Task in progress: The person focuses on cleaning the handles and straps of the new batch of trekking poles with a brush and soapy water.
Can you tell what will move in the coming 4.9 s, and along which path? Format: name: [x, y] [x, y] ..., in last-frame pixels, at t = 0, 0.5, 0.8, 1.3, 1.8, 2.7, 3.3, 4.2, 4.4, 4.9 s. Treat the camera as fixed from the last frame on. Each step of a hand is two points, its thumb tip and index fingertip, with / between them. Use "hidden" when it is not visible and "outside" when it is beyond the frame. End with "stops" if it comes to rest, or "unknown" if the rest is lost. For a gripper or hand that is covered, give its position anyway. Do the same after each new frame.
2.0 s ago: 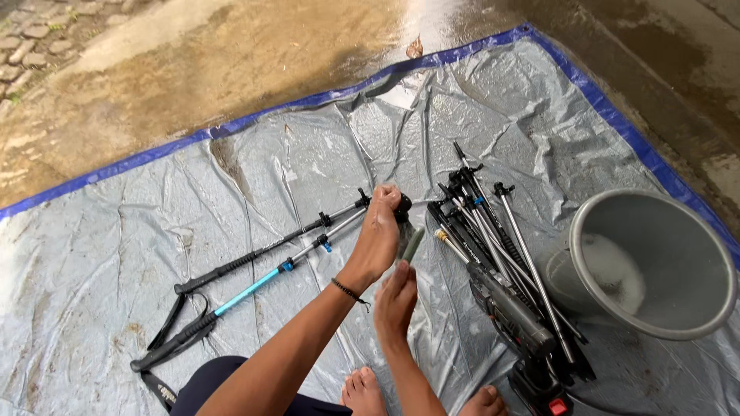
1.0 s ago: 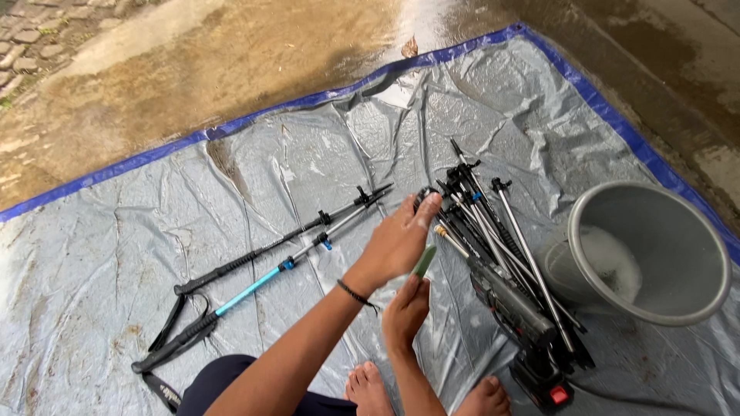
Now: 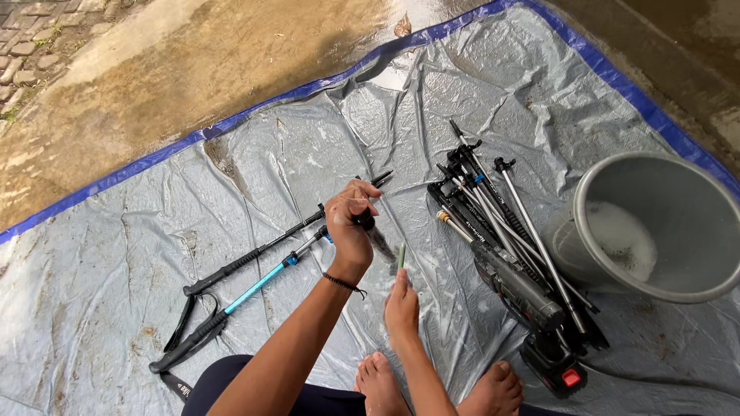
blue trekking pole section with black grip: [382, 243] [382, 247] [406, 268] [412, 244] [419, 245] [404, 256] [399, 248] [398, 257] [402, 251] [391, 241]
green scrub brush: [401, 260] [398, 252] [393, 239] [418, 252] [426, 253] [407, 267] [424, 270] [412, 269] [420, 239] [409, 257]
left hand: [365, 209]/[375, 225] [355, 200]/[365, 197] [363, 186]/[365, 205] [408, 221]/[401, 223] [404, 194]/[403, 210] [400, 210]/[393, 229] [384, 198]/[388, 226] [388, 215]/[384, 228] [400, 198]/[406, 216] [404, 217]/[389, 240]
right hand: [405, 275]/[396, 305] [402, 270]/[389, 300] [400, 255]/[383, 284] [422, 269]/[404, 301] [433, 265]/[413, 295] [404, 274]/[404, 274] [424, 274]/[411, 293] [384, 301]/[389, 303] [413, 288]/[395, 299] [411, 271]/[393, 307]

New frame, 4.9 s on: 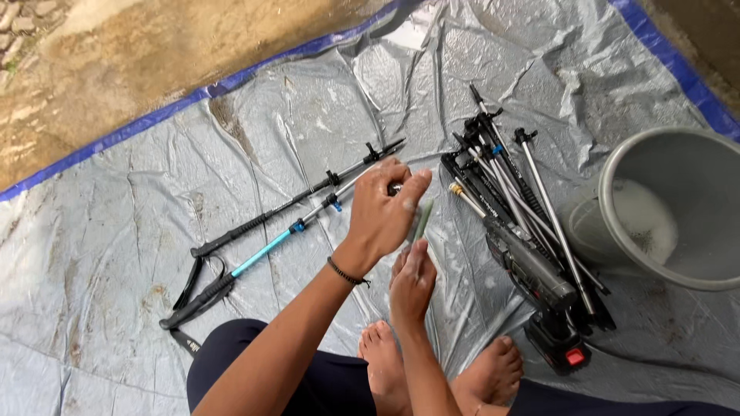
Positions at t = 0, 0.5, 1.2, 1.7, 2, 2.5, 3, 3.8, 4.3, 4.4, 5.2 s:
blue trekking pole section with black grip: [405, 208] [401, 193] [410, 219] [428, 239] [429, 221] [417, 207] [420, 230] [418, 237] [404, 222] [397, 213] [438, 273]
green scrub brush: [421, 225] [418, 222] [428, 223] [445, 222] [433, 227] [420, 231] [426, 236] [417, 227] [395, 237] [410, 243] [459, 202]
left hand: [420, 183]/[402, 207] [423, 181]/[398, 182] [415, 201]/[412, 191] [443, 190]/[456, 173] [432, 173]/[422, 181] [399, 162]/[406, 172] [423, 175]/[405, 184] [422, 177]/[422, 196] [376, 169]/[372, 172] [358, 161]/[354, 164] [470, 267]/[472, 268]
right hand: [422, 239]/[402, 275] [422, 241]/[400, 270] [432, 238]/[409, 275] [446, 245]/[421, 280] [432, 242]/[413, 276] [425, 248]/[403, 277] [405, 267]/[405, 277] [415, 244]/[388, 268] [394, 253]/[375, 270] [403, 260]/[389, 273] [434, 226]/[429, 231]

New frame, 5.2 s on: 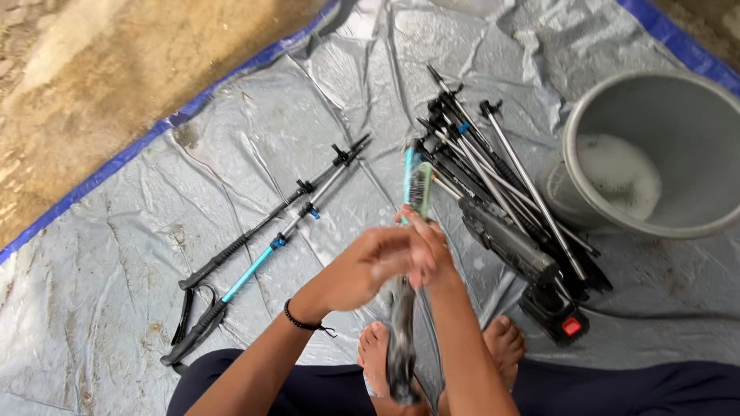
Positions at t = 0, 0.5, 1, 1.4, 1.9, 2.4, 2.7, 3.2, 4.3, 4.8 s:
blue trekking pole section with black grip: [405, 272] [357, 228] [355, 226] [356, 226] [365, 234] [336, 229] [362, 206] [370, 196] [307, 213] [308, 192]
green scrub brush: [421, 193] [384, 230] [421, 209] [385, 203] [382, 197] [425, 256] [443, 292] stops
black cordless pressure washer gun: [508, 240] [508, 240] [508, 240] [508, 240] [508, 240] [508, 240] [508, 240] [500, 240] [491, 299] [544, 269]
left hand: [420, 266]/[425, 265] [340, 182]/[366, 162] [358, 197]/[388, 185] [334, 174]/[386, 186] [343, 186]/[388, 186] [328, 172]/[335, 177] [382, 213]/[375, 220] [355, 229]/[347, 214] [295, 188]/[269, 162] [255, 112]/[280, 122]
right hand: [401, 222]/[399, 227] [366, 246]/[376, 257] [444, 225]/[408, 242] [385, 215]/[414, 244] [388, 205]/[420, 230] [425, 258]/[446, 271] [459, 272]/[477, 265] [503, 269]/[531, 271] [510, 324]/[538, 318] [503, 320]/[500, 331]

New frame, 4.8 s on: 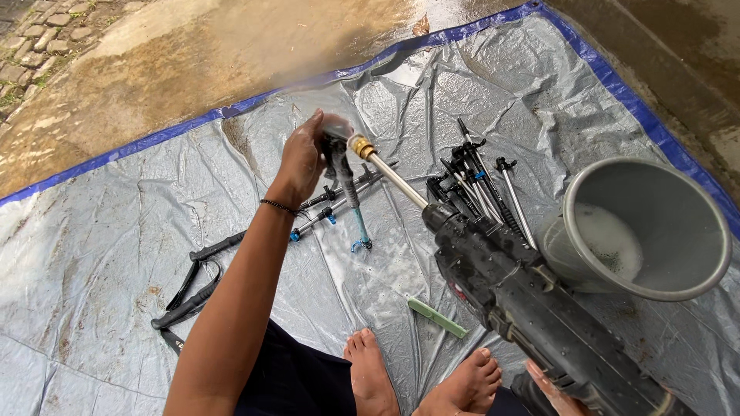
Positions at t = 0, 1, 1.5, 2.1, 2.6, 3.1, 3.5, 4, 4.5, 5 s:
black cordless pressure washer gun: [532, 306] [509, 309] [369, 263] [517, 307] [517, 306] [433, 278] [526, 303] [517, 298] [488, 292] [385, 260]
left hand: [326, 118]/[343, 130] [335, 113]/[337, 122] [353, 120]/[339, 132] [317, 114]/[340, 131] [330, 115]/[349, 131] [333, 116]/[341, 130] [337, 115]/[349, 129] [344, 119]/[345, 137] [349, 125]/[353, 144] [355, 126]/[359, 144]
right hand: [487, 356]/[482, 366] [489, 357]/[483, 367] [498, 341]/[520, 346] [486, 364]/[483, 367] [490, 360]/[482, 368] [520, 359]/[529, 360] [525, 365]/[515, 358] [489, 355]/[481, 366] [526, 347]/[526, 345] [456, 311]/[486, 312]

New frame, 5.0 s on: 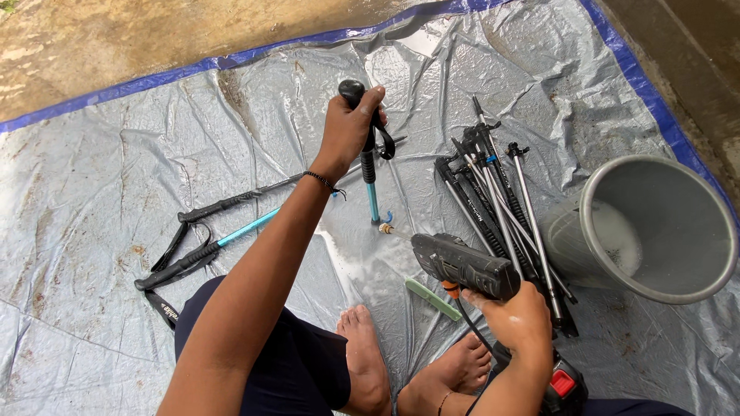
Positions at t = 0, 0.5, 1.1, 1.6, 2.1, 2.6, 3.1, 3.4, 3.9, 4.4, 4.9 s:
blue trekking pole section with black grip: [369, 168] [366, 161] [379, 157] [321, 130] [307, 152] [308, 152] [307, 152] [307, 152] [307, 152] [329, 107] [351, 134]
black cordless pressure washer gun: [466, 266] [465, 264] [472, 266] [511, 281] [513, 290] [510, 291] [509, 289] [504, 288] [506, 287] [551, 300] [512, 276]
left hand: [381, 94]/[383, 114] [352, 83]/[368, 83] [396, 191]/[391, 196] [347, 146]/[341, 141] [339, 150]/[339, 147] [341, 151]/[337, 150] [342, 153]/[339, 151] [339, 154]/[343, 152] [341, 157]/[340, 155] [317, 69]/[346, 89] [355, 90]/[352, 120]
right hand: [465, 300]/[494, 303] [463, 297]/[489, 302] [469, 302]/[493, 302] [510, 328]/[555, 330] [514, 338]/[550, 328] [510, 338]/[554, 326] [507, 336]/[541, 321] [502, 337]/[531, 328] [504, 334]/[538, 330] [552, 341]/[579, 323] [507, 319]/[526, 318]

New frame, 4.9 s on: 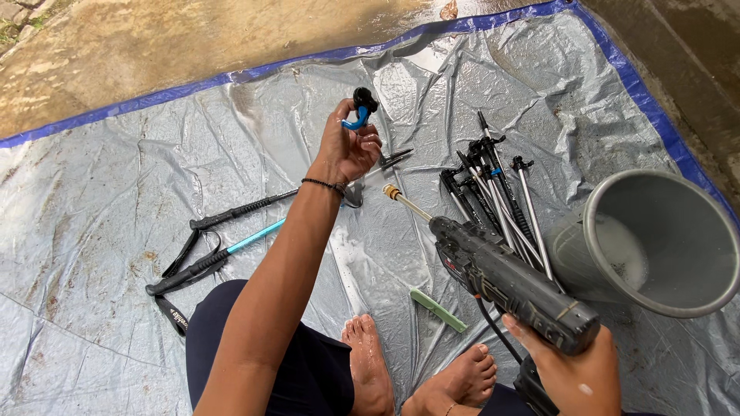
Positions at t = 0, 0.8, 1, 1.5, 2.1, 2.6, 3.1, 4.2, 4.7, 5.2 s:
blue trekking pole section with black grip: [356, 144] [337, 145] [336, 143] [356, 148] [388, 162] [383, 165] [376, 168] [369, 169] [365, 172] [375, 189]
black cordless pressure washer gun: [511, 283] [457, 265] [453, 261] [473, 265] [570, 308] [568, 310] [565, 308] [481, 279] [473, 277] [477, 280]
left hand: [361, 104]/[358, 132] [329, 105]/[342, 107] [327, 121]/[337, 108] [379, 129]/[360, 151] [399, 150]/[393, 133] [396, 130]/[390, 130] [377, 131]/[375, 115] [378, 131]/[365, 120] [366, 132]/[361, 115] [386, 192]/[380, 191]
right hand: [506, 325]/[525, 325] [453, 299]/[480, 301] [448, 295]/[471, 298] [468, 308]/[492, 320] [562, 382]/[570, 379] [488, 352]/[478, 363] [554, 355]/[586, 382] [480, 317]/[506, 319] [470, 309]/[496, 311] [478, 312]/[503, 317]

